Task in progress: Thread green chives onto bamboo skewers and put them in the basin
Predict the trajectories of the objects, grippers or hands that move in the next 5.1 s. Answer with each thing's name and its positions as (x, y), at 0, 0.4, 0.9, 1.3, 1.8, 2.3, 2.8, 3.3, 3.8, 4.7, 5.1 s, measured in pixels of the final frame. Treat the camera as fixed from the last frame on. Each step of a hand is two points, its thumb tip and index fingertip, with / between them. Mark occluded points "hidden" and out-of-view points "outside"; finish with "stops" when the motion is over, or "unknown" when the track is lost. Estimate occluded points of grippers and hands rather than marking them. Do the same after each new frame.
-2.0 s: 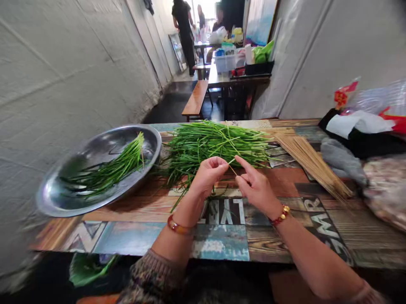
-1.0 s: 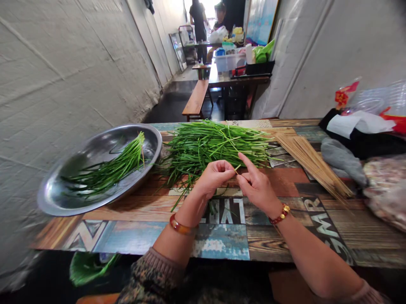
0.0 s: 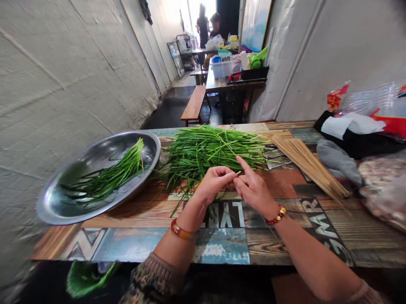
bamboo skewer: (240, 182) (257, 195) (260, 199) (256, 195) (247, 192) stops
small bunch of green chives: (206, 188) (217, 183) (220, 179) (217, 183) (218, 190) (218, 191) (218, 191) (219, 190) (219, 191) (219, 190) (210, 188)
green chive stalk: hidden hidden (212, 148) (207, 176) (203, 180) (201, 182) (202, 181) (202, 181) (203, 180) (206, 186) hidden
left hand: (238, 174)/(234, 181) (226, 157)/(228, 155) (230, 149)/(229, 152) (229, 163)/(228, 162) (227, 168)/(228, 168) (226, 169)/(227, 168) (226, 170)/(227, 168) (225, 169)/(227, 169) (225, 169)/(226, 171) (233, 175)/(233, 180) (236, 176)/(237, 179)
right hand: (236, 179)/(238, 157) (242, 172)/(238, 160) (242, 172)/(237, 164) (241, 173)/(236, 168) (236, 179)/(229, 169) (235, 180)/(227, 168) (236, 182)/(227, 169) (236, 182)/(227, 169) (236, 181)/(227, 169) (237, 179)/(237, 157) (236, 178)/(235, 159)

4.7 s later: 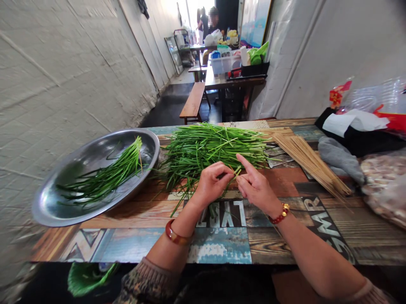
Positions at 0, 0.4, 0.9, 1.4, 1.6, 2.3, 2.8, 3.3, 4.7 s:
bamboo skewer: (247, 193) (247, 191) (246, 189) (248, 189) (247, 190) (246, 201) (252, 205) (256, 198) (250, 195)
small bunch of green chives: (219, 189) (211, 187) (208, 187) (208, 187) (208, 188) (200, 182) (209, 185) (217, 180) (219, 185)
left hand: (234, 174)/(234, 178) (237, 175)/(238, 178) (238, 177)/(230, 181) (236, 177)/(229, 182) (238, 178)/(231, 182) (222, 169)/(217, 175) (236, 174)/(228, 181) (221, 149)/(222, 149) (229, 166)/(229, 167)
right hand: (238, 177)/(238, 155) (237, 177)/(236, 157) (240, 174)/(234, 171) (245, 170)/(243, 177) (240, 174)/(238, 176) (241, 175)/(239, 180) (233, 176)/(231, 172) (236, 173)/(234, 171) (236, 178)/(229, 172)

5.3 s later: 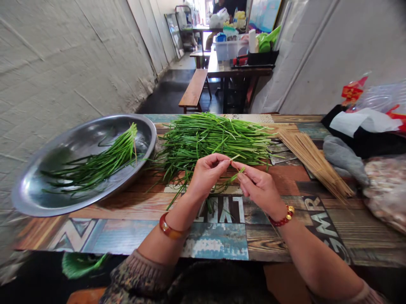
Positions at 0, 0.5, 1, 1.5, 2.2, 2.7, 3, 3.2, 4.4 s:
left hand: (232, 162)/(231, 163) (232, 162)/(230, 164) (232, 162)/(230, 163) (232, 164)/(232, 165) (235, 165)/(232, 169) (240, 170)/(237, 176) (240, 168)/(242, 171) (240, 169)/(238, 178) (239, 173)/(234, 181)
right hand: (238, 175)/(230, 164) (238, 176)/(229, 165) (238, 175)/(229, 165) (238, 174)/(230, 164) (238, 173)/(237, 155) (240, 172)/(237, 158) (238, 173)/(236, 159) (238, 173)/(235, 157) (236, 171)/(237, 173)

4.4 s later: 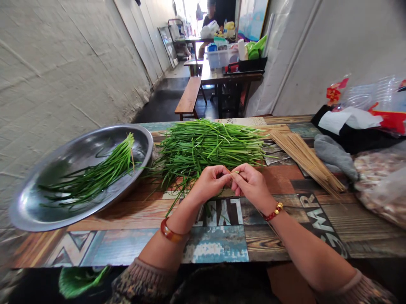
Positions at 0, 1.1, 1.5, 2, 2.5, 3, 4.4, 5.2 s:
bamboo skewer: (250, 199) (264, 216) (258, 208) (261, 211) stops
small bunch of green chives: (211, 186) (219, 189) (219, 192) (220, 191) (223, 188) (227, 190) (224, 193) (225, 193)
left hand: (235, 176)/(230, 183) (238, 178)/(237, 179) (230, 168)/(230, 168) (225, 140)/(227, 135) (238, 154)/(236, 156) (234, 171)/(234, 172) (236, 174)/(233, 177) (233, 174)/(233, 178)
right hand: (232, 174)/(233, 175) (240, 178)/(236, 181) (239, 176)/(238, 183) (239, 176)/(239, 183) (241, 176)/(239, 180) (240, 178)/(237, 181) (240, 181)/(234, 174) (241, 181)/(234, 175)

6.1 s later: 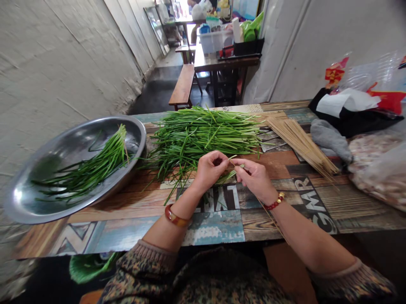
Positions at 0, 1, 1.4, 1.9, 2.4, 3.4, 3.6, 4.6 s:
left hand: (229, 161)/(227, 165) (229, 162)/(230, 167) (233, 164)/(234, 170) (234, 166)/(235, 175) (236, 170)/(235, 176) (226, 144)/(226, 145) (227, 145)/(227, 148) (234, 158)/(234, 158)
right hand: (235, 167)/(229, 162) (236, 167)/(232, 164) (236, 165)/(234, 154) (235, 165)/(236, 163) (235, 167)/(235, 165) (240, 160)/(239, 161) (240, 160)/(239, 161) (238, 164)/(231, 159)

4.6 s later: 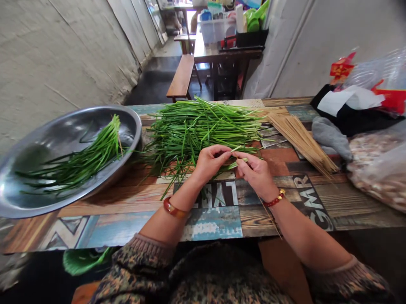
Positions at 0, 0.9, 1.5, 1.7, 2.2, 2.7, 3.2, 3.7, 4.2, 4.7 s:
bamboo skewer: (257, 194) (257, 194) (258, 195) (258, 195) (258, 195) (254, 197) (250, 199) (257, 193) (257, 194) (277, 193)
small bunch of green chives: (219, 171) (220, 170) (221, 171) (220, 171) (220, 172) (218, 170) (217, 168) (213, 168) (214, 167) (229, 162)
left hand: (234, 154)/(233, 153) (233, 154)/(234, 154) (233, 155)/(234, 156) (234, 155)/(234, 158) (232, 156)/(232, 159) (231, 156)/(233, 160) (235, 158)/(238, 157) (233, 156)/(233, 160) (233, 157)/(234, 161) (215, 145)/(213, 149)
right hand: (237, 160)/(231, 154) (237, 160)/(231, 154) (238, 160)/(232, 156) (238, 161)/(232, 158) (237, 161)/(237, 145) unknown

